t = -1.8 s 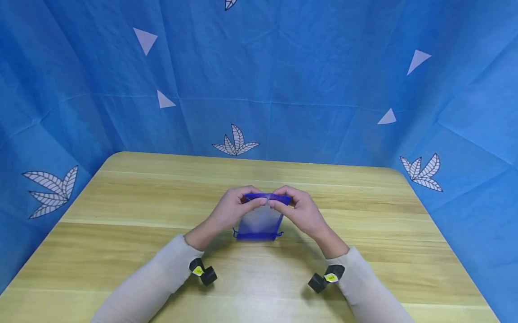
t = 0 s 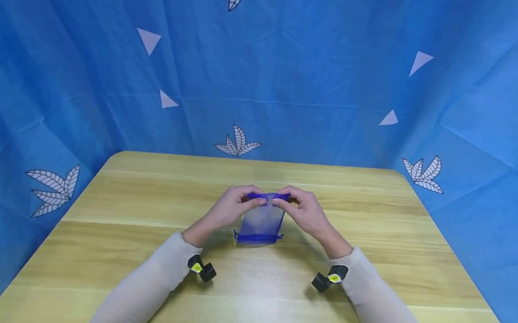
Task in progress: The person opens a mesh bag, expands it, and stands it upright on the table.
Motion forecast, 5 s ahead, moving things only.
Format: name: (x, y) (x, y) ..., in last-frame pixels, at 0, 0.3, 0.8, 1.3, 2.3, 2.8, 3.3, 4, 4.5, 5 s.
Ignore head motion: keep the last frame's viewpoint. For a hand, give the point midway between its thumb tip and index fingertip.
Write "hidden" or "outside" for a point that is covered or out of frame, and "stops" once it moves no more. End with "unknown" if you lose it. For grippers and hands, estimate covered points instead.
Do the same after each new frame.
right hand: (275, 199) (277, 200) (277, 201) (277, 200) (282, 189) (276, 199) (273, 204) (275, 201) stops

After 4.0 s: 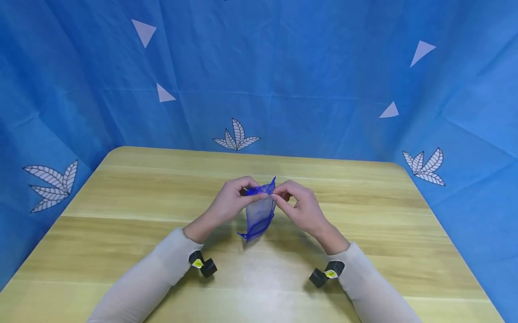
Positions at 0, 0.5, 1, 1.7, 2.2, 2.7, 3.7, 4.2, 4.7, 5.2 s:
blue mesh drawstring bag: (260, 211) (264, 213) (265, 215) (268, 215) (268, 215) (269, 217) (269, 213) (267, 207) (265, 206) (266, 213)

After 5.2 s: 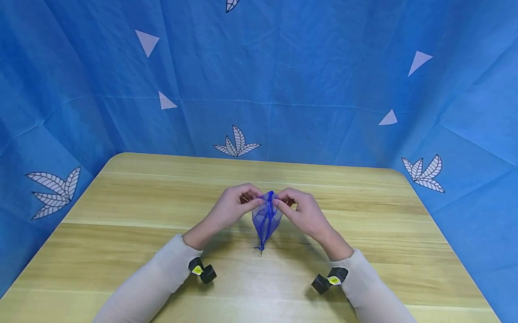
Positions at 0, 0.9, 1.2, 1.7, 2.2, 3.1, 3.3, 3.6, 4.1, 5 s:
blue mesh drawstring bag: (266, 219) (266, 222) (266, 223) (264, 226) (271, 225) (271, 229) (268, 228) (266, 225) (268, 227) (267, 221)

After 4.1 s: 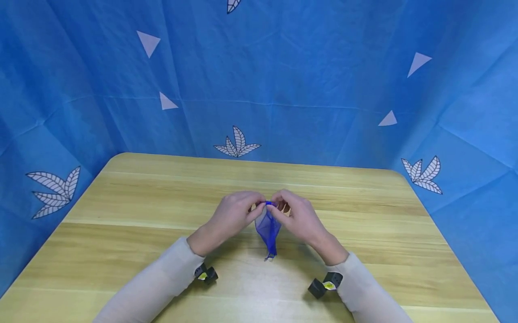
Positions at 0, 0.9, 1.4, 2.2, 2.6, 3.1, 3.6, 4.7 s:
blue mesh drawstring bag: (268, 228) (267, 221) (263, 224) (262, 212) (267, 214) (267, 210) (263, 208) (269, 202)

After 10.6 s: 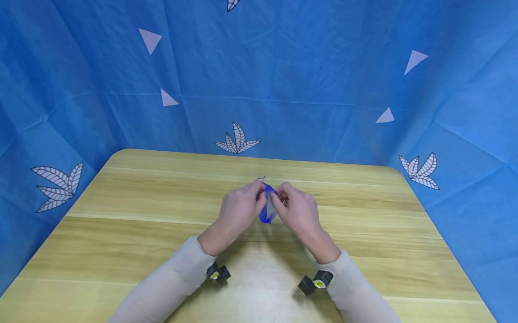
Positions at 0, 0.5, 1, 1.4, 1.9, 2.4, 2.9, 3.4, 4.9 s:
blue mesh drawstring bag: (268, 204) (268, 201) (268, 201) (268, 202) (268, 201) (268, 200) (267, 198) (269, 197) (272, 193)

